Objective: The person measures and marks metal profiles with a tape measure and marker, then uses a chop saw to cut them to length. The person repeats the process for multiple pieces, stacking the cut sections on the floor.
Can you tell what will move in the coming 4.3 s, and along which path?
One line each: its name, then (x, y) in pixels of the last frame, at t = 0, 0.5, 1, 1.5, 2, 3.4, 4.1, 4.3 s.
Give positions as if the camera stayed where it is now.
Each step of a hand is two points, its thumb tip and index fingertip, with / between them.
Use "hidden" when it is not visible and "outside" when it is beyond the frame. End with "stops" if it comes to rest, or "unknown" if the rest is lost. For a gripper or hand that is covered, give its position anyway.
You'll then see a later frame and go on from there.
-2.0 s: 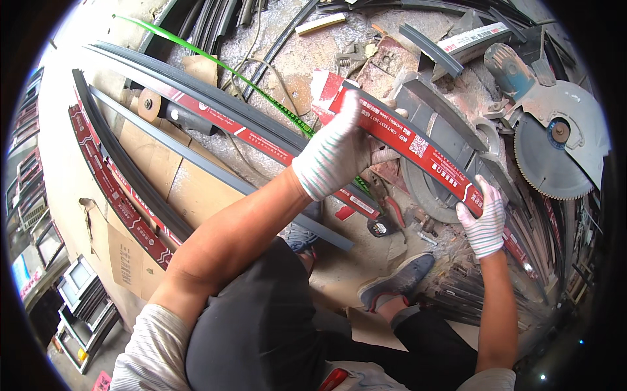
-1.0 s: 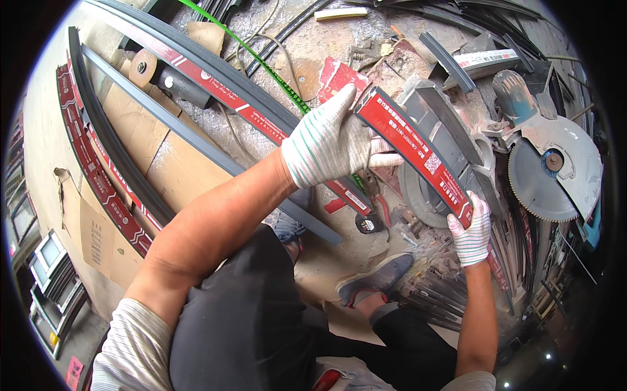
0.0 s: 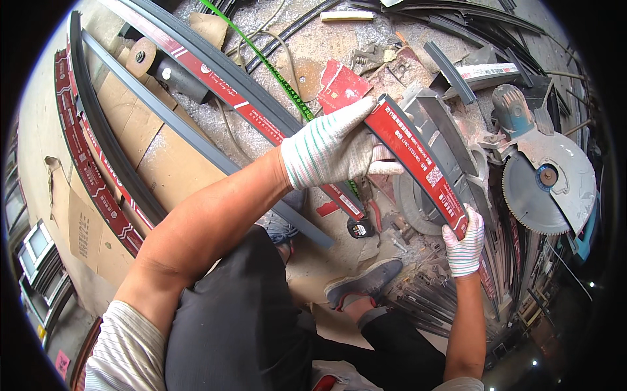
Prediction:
metal profile with red label film: (438, 186) (450, 195) (452, 196) (442, 196) (442, 187) (395, 110) (430, 163) (421, 150)
left hand: (375, 92)/(410, 109) (384, 90)/(428, 114) (386, 92)/(430, 112) (392, 105)/(398, 116) (276, 13)/(292, 21) (377, 94)/(383, 90) (345, 62)/(379, 54) (366, 82)/(385, 73)
right hand: (442, 228)/(467, 204) (447, 237)/(479, 215) (447, 238)/(480, 216) (436, 222)/(461, 201) (447, 218)/(464, 201) (409, 125)/(414, 116) (412, 119)/(412, 117) (401, 106)/(400, 105)

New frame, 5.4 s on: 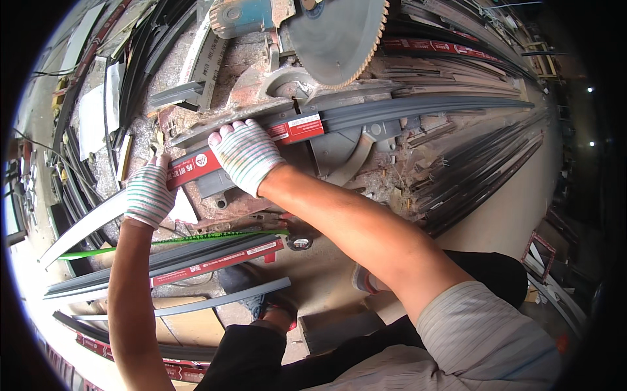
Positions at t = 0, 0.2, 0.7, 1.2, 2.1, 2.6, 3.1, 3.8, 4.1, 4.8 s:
metal profile with red label film: (201, 162) (194, 163) (191, 158) (190, 158) (190, 157) (191, 156) (196, 152) (188, 156) stops
chop saw head with teal handle: (328, 24) (328, 24) (328, 24) (328, 24) (328, 24) (328, 24) (356, 26) (363, 104) (362, 106) (360, 109)
left hand: (171, 178)/(168, 159) (167, 177)/(164, 161) (167, 173)/(163, 154) (167, 171)/(165, 154) (180, 163)/(175, 160) (182, 160)/(178, 158) (188, 155)/(184, 153) (181, 161)/(176, 157) (182, 165)/(176, 154) (182, 166)/(176, 153)
right hand: (223, 150)/(222, 141) (227, 161)/(222, 147) (297, 129)/(289, 145) (297, 127)/(289, 140) (339, 109)/(329, 119) unknown

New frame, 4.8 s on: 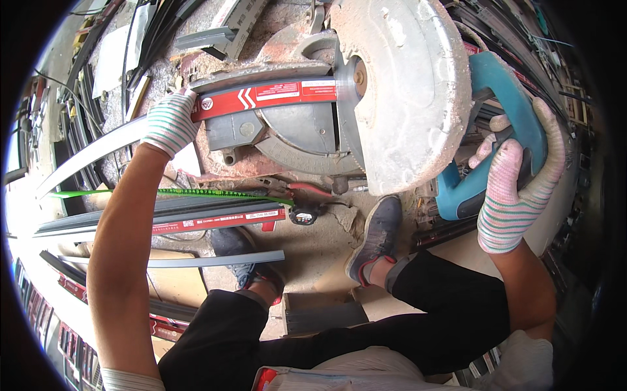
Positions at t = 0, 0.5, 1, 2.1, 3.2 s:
right hand: (505, 138)/(536, 100) (507, 140)/(533, 96) (518, 118)/(536, 79) (506, 132)/(532, 93) (491, 146)/(525, 110)

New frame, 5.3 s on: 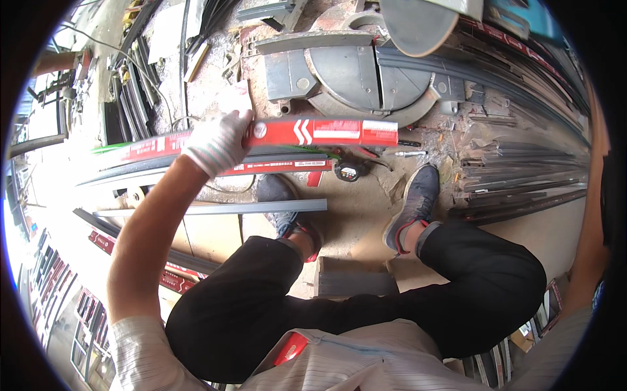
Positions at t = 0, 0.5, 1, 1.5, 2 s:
metal profile with red label film: (253, 132) (224, 196) (219, 198) stops
left hand: (242, 135)/(246, 119) (245, 198)/(240, 187) (251, 214)/(247, 180) (247, 216)/(242, 186) (242, 211)/(237, 189)

